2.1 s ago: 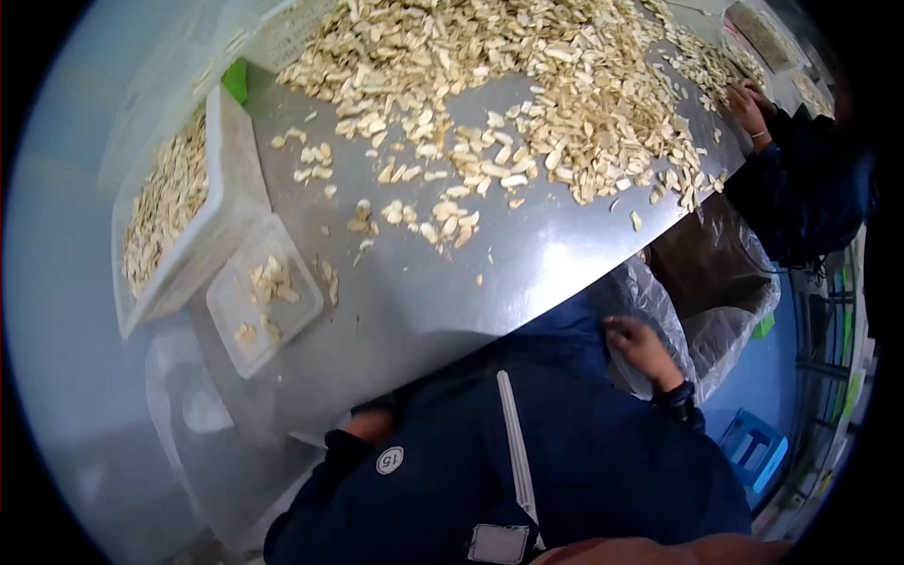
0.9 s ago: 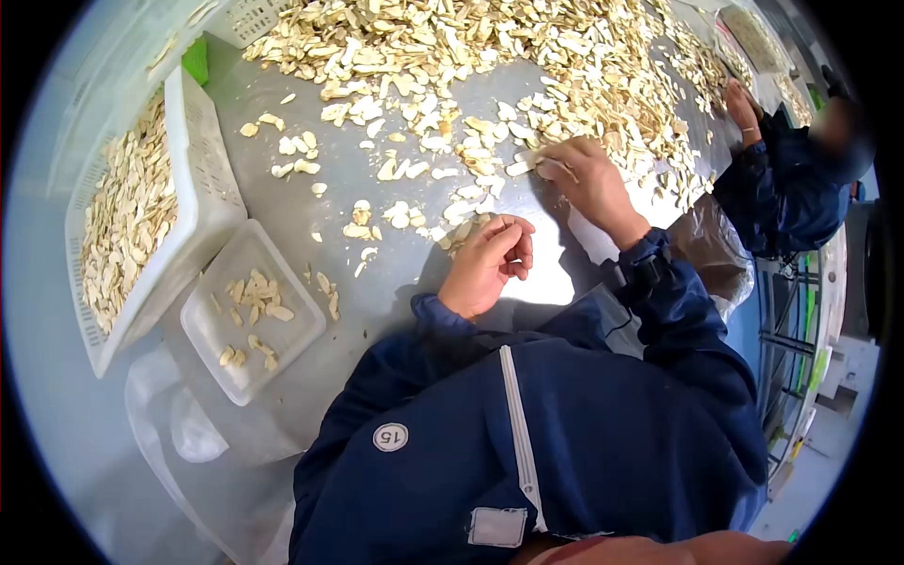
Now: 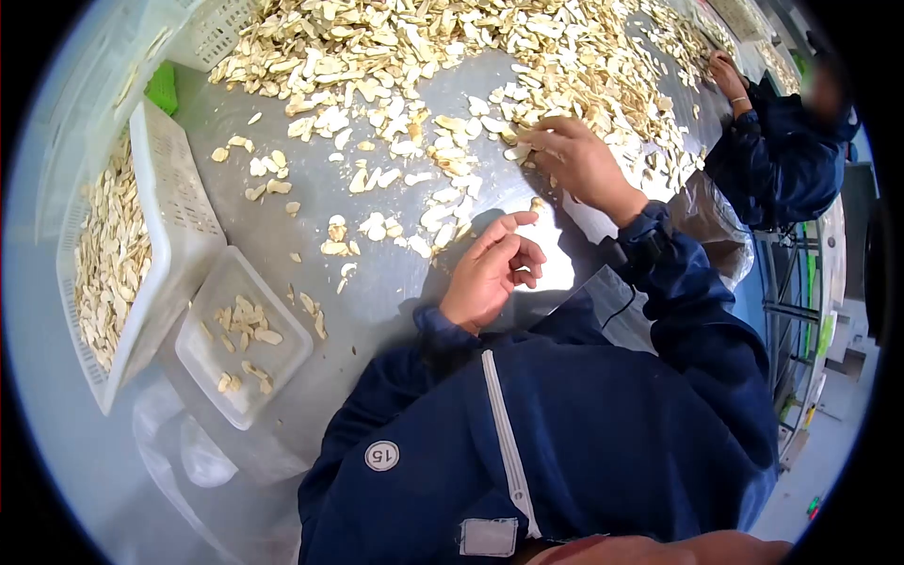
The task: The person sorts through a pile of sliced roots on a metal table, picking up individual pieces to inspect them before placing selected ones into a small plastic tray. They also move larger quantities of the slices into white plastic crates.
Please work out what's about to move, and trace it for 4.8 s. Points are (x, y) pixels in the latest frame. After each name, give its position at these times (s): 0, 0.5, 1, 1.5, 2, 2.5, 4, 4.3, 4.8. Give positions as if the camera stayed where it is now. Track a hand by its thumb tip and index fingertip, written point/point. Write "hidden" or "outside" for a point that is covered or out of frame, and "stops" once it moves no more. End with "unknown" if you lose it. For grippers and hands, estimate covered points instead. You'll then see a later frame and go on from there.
handful of root slices: (514, 244) (514, 260) (507, 246) (506, 279) (504, 273) (500, 262) hidden hidden (493, 271)
pile of pale root slices: (579, 88) (581, 79) (583, 86) (583, 86) (603, 84) (621, 88) (581, 83) (595, 87) (595, 87)
left hand: (513, 234)/(533, 220) (513, 231)/(532, 222) (495, 220)/(529, 214) (519, 241)/(530, 252) (517, 238)/(533, 240) (491, 220)/(524, 232) (531, 261)/(542, 264) (548, 307)/(558, 314) (502, 229)/(522, 236)
right hand: (544, 155)/(528, 138) (496, 124)/(500, 115) (529, 155)/(522, 145) (484, 172)/(464, 152) (570, 127)/(560, 113) (552, 163)/(534, 145) (599, 140)/(587, 119) (454, 231)/(422, 211) (471, 141)/(467, 125)

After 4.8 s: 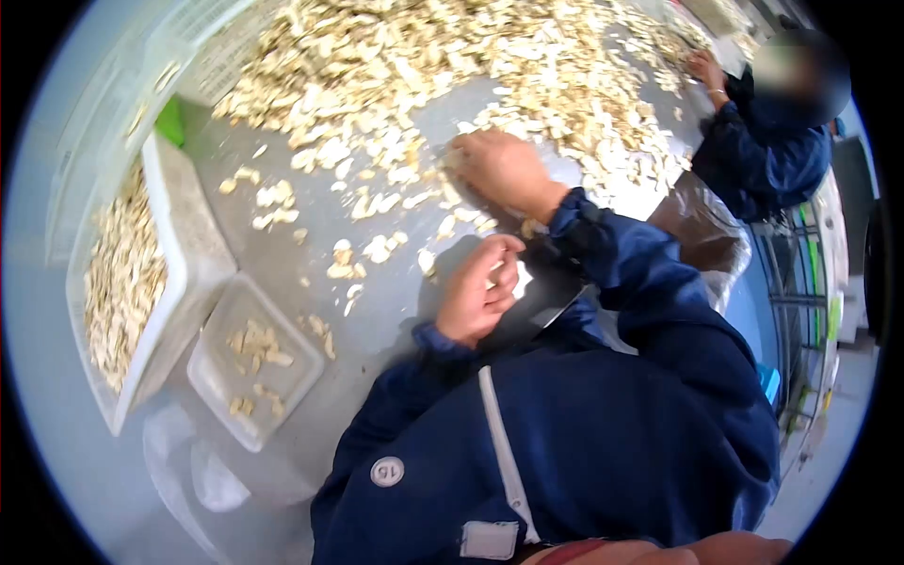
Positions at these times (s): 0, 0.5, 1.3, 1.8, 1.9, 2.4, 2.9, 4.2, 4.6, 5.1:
pile of pale root slices: (572, 99) (572, 99) (577, 93) (572, 94) (567, 90) (565, 95) (569, 98) (567, 92) (567, 92) (500, 75)
left hand: (496, 243)/(515, 247) (463, 233)/(503, 231) (489, 260)/(495, 254) (501, 258)/(510, 249) (502, 259)/(511, 250) (490, 253)/(501, 248) (511, 261)/(521, 257) unknown
right hand: (462, 164)/(458, 150) (466, 175)/(472, 167) (603, 171)/(598, 142) (622, 123)/(617, 112) (608, 115)/(608, 108) (594, 127)/(595, 123) (596, 136)/(596, 133) (589, 142)/(580, 129) (558, 186)/(537, 167) (515, 126)/(496, 102)

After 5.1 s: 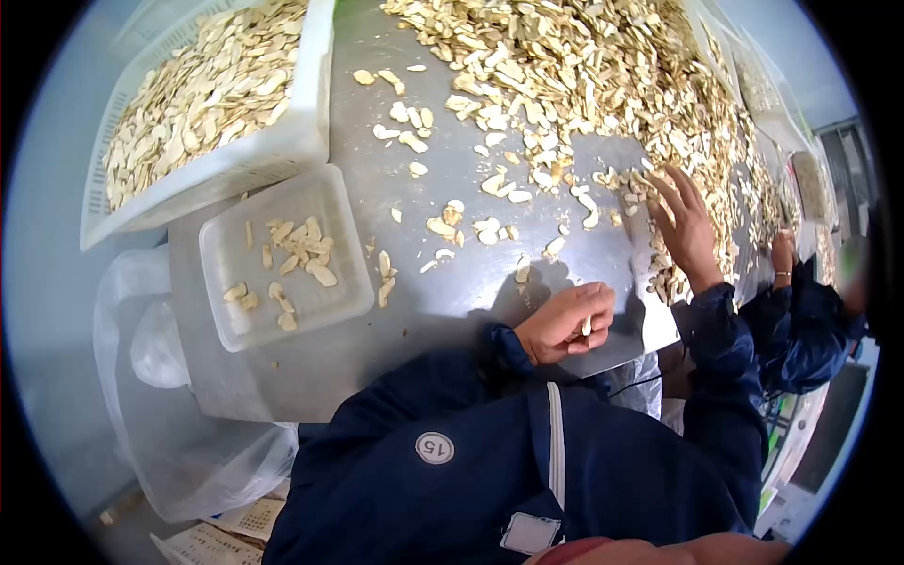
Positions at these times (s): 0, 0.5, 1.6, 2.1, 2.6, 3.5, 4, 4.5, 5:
handful of root slices: (585, 325) (574, 309) (580, 318) (585, 320) (584, 323) hidden hidden hidden hidden
pile of pale root slices: (678, 162) (714, 200) (714, 200) (714, 200) (714, 200) (691, 177) (664, 108) stops
narrow root slice: hidden hidden hidden hidden hidden hidden (611, 172) (566, 116) (303, 216)
left hand: (607, 293)/(607, 313) (593, 284)/(598, 278) (599, 291)/(606, 288) (607, 302)/(616, 303) (606, 303)/(616, 306) (607, 305)/(615, 309) stops
right hand: (655, 204)/(654, 177) (480, 110)/(480, 85) (632, 222)/(618, 210) (627, 212)/(623, 202) (629, 228)/(628, 217) (609, 162)/(613, 152) (618, 184)/(619, 186) (576, 124)/(575, 121) (363, 183)/(342, 152)

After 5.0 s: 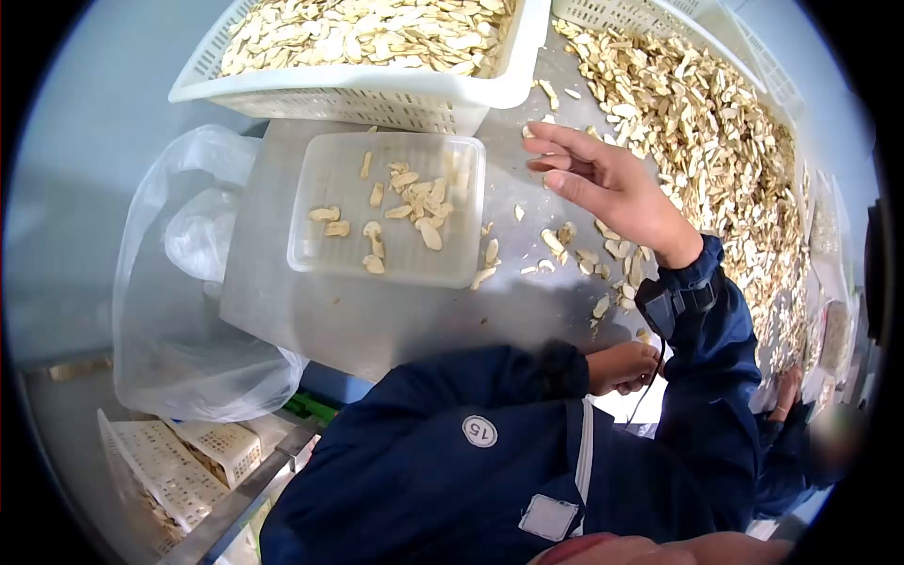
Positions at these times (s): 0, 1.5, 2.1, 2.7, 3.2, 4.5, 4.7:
pile of pale root slices: (742, 226) (742, 226) (742, 226) (742, 226) (742, 226) (742, 226) (733, 319)
left hand: (657, 369)/(661, 374) (654, 363)/(658, 370) (655, 371)/(659, 378) (653, 375)/(655, 381) (657, 372)/(659, 378) (654, 430)/(630, 442) (661, 397)/(647, 414)
right hand: (552, 174)/(534, 138) (690, 319)/(693, 307) (682, 291)/(680, 283) (636, 255)/(633, 239) (655, 294)/(656, 287) (614, 344)/(615, 317) (681, 351)/(690, 333)

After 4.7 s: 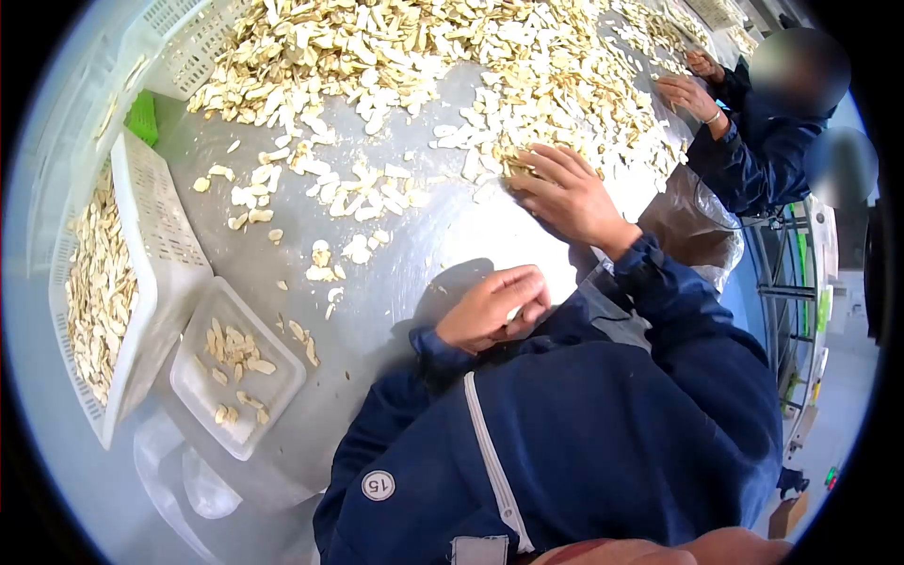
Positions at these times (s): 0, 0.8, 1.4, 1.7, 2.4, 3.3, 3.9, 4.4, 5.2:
handful of root slices: hidden (461, 262) (470, 262) (478, 261) (464, 254) (481, 274) (485, 276) (486, 268) (482, 276)
pile of pale root slices: (558, 106) (571, 84) (567, 86) (567, 86) (567, 86) (595, 95) (581, 92) (584, 91) (584, 81)
left hand: (539, 278)/(544, 304) (474, 253)/(468, 231) (492, 249)/(489, 248) (476, 232)/(493, 234) (437, 221)/(473, 218) (476, 236)/(490, 241) (479, 236)/(495, 235) (455, 224)/(499, 235) (485, 248)/(494, 241)
right hand: (532, 198)/(517, 178) (471, 117)/(480, 109) (521, 157)/(513, 145) (462, 153)/(456, 138) (476, 173)/(460, 148) (583, 166)/(580, 141) (617, 157)/(618, 129) (588, 143)/(590, 111) (609, 161)/(605, 138)

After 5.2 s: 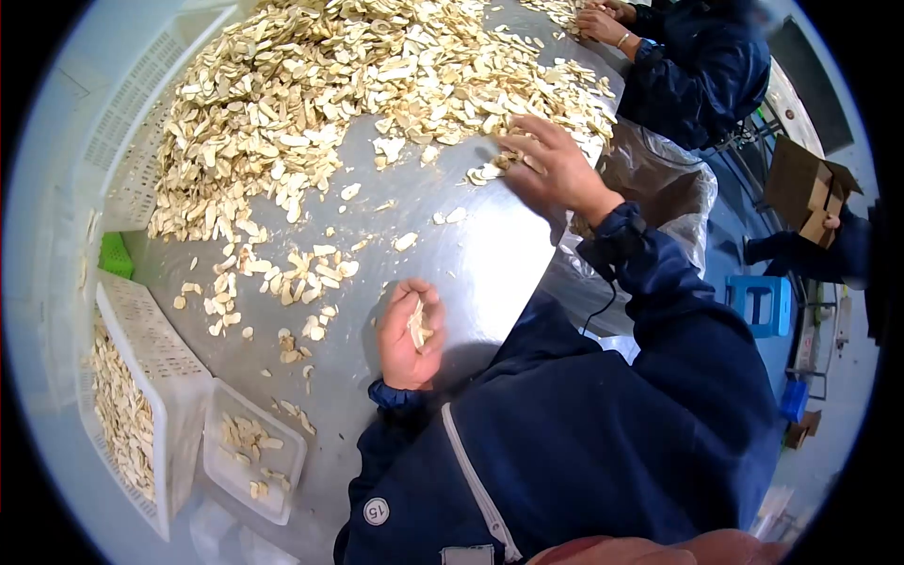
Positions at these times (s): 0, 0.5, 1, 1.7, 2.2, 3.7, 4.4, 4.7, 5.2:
handful of root slices: (418, 323) (419, 324) (420, 324) (420, 323) (421, 323) (413, 320) (402, 315) (415, 325) (423, 328)
pile of pale root slices: (466, 92) (458, 82) (448, 89) (391, 112) stops
left hand: (414, 297)/(420, 288) (412, 296)/(420, 285) (415, 296)/(423, 287) (428, 295)/(437, 288) (410, 291)/(418, 286) (404, 295)/(412, 287) (408, 298)/(402, 274) (410, 299)/(415, 286) (417, 297)/(425, 288)
right hand: (517, 163)/(505, 142) (541, 121)/(531, 112) (538, 109)/(535, 103) (563, 137)/(552, 116) (259, 173)/(235, 159) (334, 208)/(334, 192) (392, 224)/(370, 217) (407, 200)/(392, 196) (401, 220)/(394, 218)

